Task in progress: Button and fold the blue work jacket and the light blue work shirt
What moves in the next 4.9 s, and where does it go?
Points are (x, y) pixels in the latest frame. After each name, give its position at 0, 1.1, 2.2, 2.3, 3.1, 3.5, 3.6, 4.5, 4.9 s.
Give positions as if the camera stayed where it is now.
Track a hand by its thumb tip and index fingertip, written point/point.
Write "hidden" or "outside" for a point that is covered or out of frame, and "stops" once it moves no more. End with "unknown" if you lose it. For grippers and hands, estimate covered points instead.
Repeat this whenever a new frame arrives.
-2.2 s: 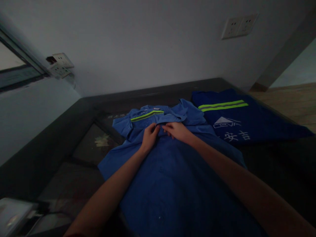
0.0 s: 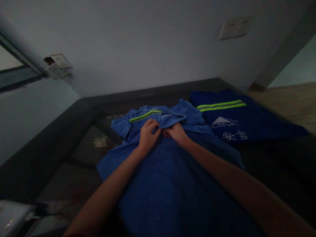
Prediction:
left hand: (161, 127)/(162, 129) (162, 127)/(162, 133) (162, 151)/(159, 157) (163, 152)/(158, 159) (164, 153)/(169, 154) (163, 151)/(163, 157) (163, 150)/(163, 157) (162, 151)/(163, 156) (161, 149)/(162, 154)
right hand: (159, 129)/(163, 131) (173, 108)/(174, 114) (166, 147)/(169, 154) (165, 149)/(168, 153) (163, 151)/(168, 159) (164, 152)/(168, 160) (164, 154)/(167, 161) stops

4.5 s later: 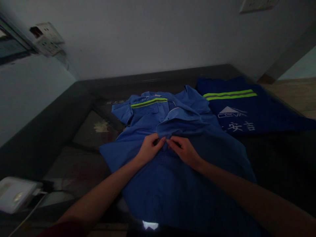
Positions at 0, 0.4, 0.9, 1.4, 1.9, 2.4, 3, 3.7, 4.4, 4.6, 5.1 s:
left hand: (166, 138)/(166, 143) (164, 136)/(165, 141) (165, 139)/(164, 143) (167, 143)/(164, 147) (166, 137)/(164, 145) (165, 137)/(165, 142) (165, 138)/(166, 139) (169, 143)/(168, 142) (160, 136)/(164, 137) (161, 137)/(163, 134) (166, 137)/(164, 144)
right hand: (166, 141)/(170, 150) (166, 139)/(170, 150) (167, 143)/(167, 150) (169, 146)/(171, 152) (167, 146)/(172, 152) (165, 142)/(171, 151) (165, 145)/(165, 150) (170, 144)/(169, 149) (164, 140)/(166, 144) (165, 138)/(167, 145) (167, 139)/(168, 147)

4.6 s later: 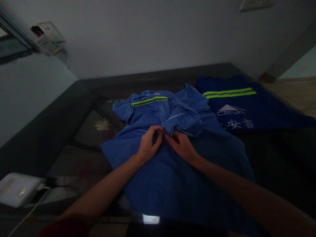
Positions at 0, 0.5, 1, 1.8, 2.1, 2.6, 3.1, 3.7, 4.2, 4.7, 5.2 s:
left hand: (161, 134)/(163, 131) (165, 134)/(164, 141) (166, 136)/(165, 141) (160, 130)/(160, 137) (154, 124)/(153, 132) (157, 129)/(156, 129) (167, 150)/(163, 154) (168, 152)/(169, 158) (168, 151)/(170, 153) (173, 154)/(164, 160) (172, 154)/(168, 159)
right hand: (164, 135)/(167, 141) (166, 136)/(168, 143) (164, 135)/(171, 143) (171, 135)/(174, 143) (174, 128)/(175, 138) (187, 116)/(186, 125) (188, 113)/(184, 122) (167, 152)/(175, 157) (168, 155)/(175, 158) (169, 150)/(177, 157) (169, 149)/(180, 156)

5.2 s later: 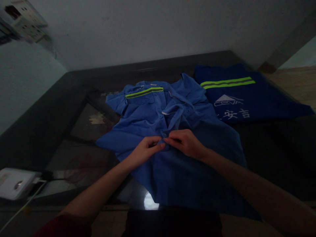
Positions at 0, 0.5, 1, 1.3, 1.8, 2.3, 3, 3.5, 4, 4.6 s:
left hand: (167, 145)/(163, 150) (166, 143)/(162, 149) (165, 147)/(163, 152) (167, 148)/(164, 149) (165, 144)/(163, 142) (157, 137)/(157, 133) (166, 144)/(163, 152) (165, 142)/(165, 148) (165, 142)/(165, 146) (166, 143)/(157, 151)
right hand: (164, 141)/(175, 147) (164, 140)/(169, 143) (166, 143)/(166, 145) (166, 140)/(168, 146) (165, 136)/(173, 145) (177, 122)/(183, 134) (178, 127)/(180, 127) (163, 148)/(170, 145) (163, 148)/(173, 148) (165, 144)/(173, 149)

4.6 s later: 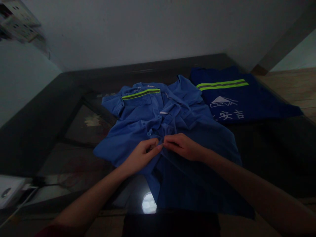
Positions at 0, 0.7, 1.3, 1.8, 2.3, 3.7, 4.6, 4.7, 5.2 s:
light blue work shirt: (165, 135) (166, 134) (165, 135) (165, 135) (165, 135) (163, 132) (158, 130) (161, 133) (159, 130)
left hand: (163, 145)/(154, 153) (163, 143)/(154, 152) (164, 147)/(154, 156) (163, 147)/(159, 156) (161, 150)/(155, 157) (160, 151)/(159, 144) (125, 142)/(135, 132) (148, 129)/(152, 128) (158, 121)/(155, 112)
right hand: (162, 146)/(170, 151) (163, 144)/(167, 147) (163, 148)/(168, 151) (165, 146)/(167, 149) (164, 146)/(158, 139) (252, 89)/(258, 84) (200, 141)/(195, 128) (199, 145)/(192, 133) (202, 141)/(194, 136)

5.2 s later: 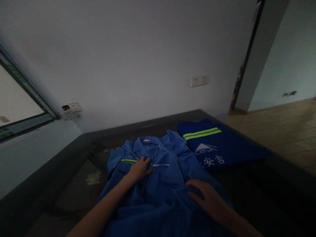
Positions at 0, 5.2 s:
light blue work shirt: (156, 183) (56, 183)
dark blue work jacket with white logo: (215, 145) (150, 175)
right hand: (190, 192)/(184, 186) (132, 174)/(140, 176)

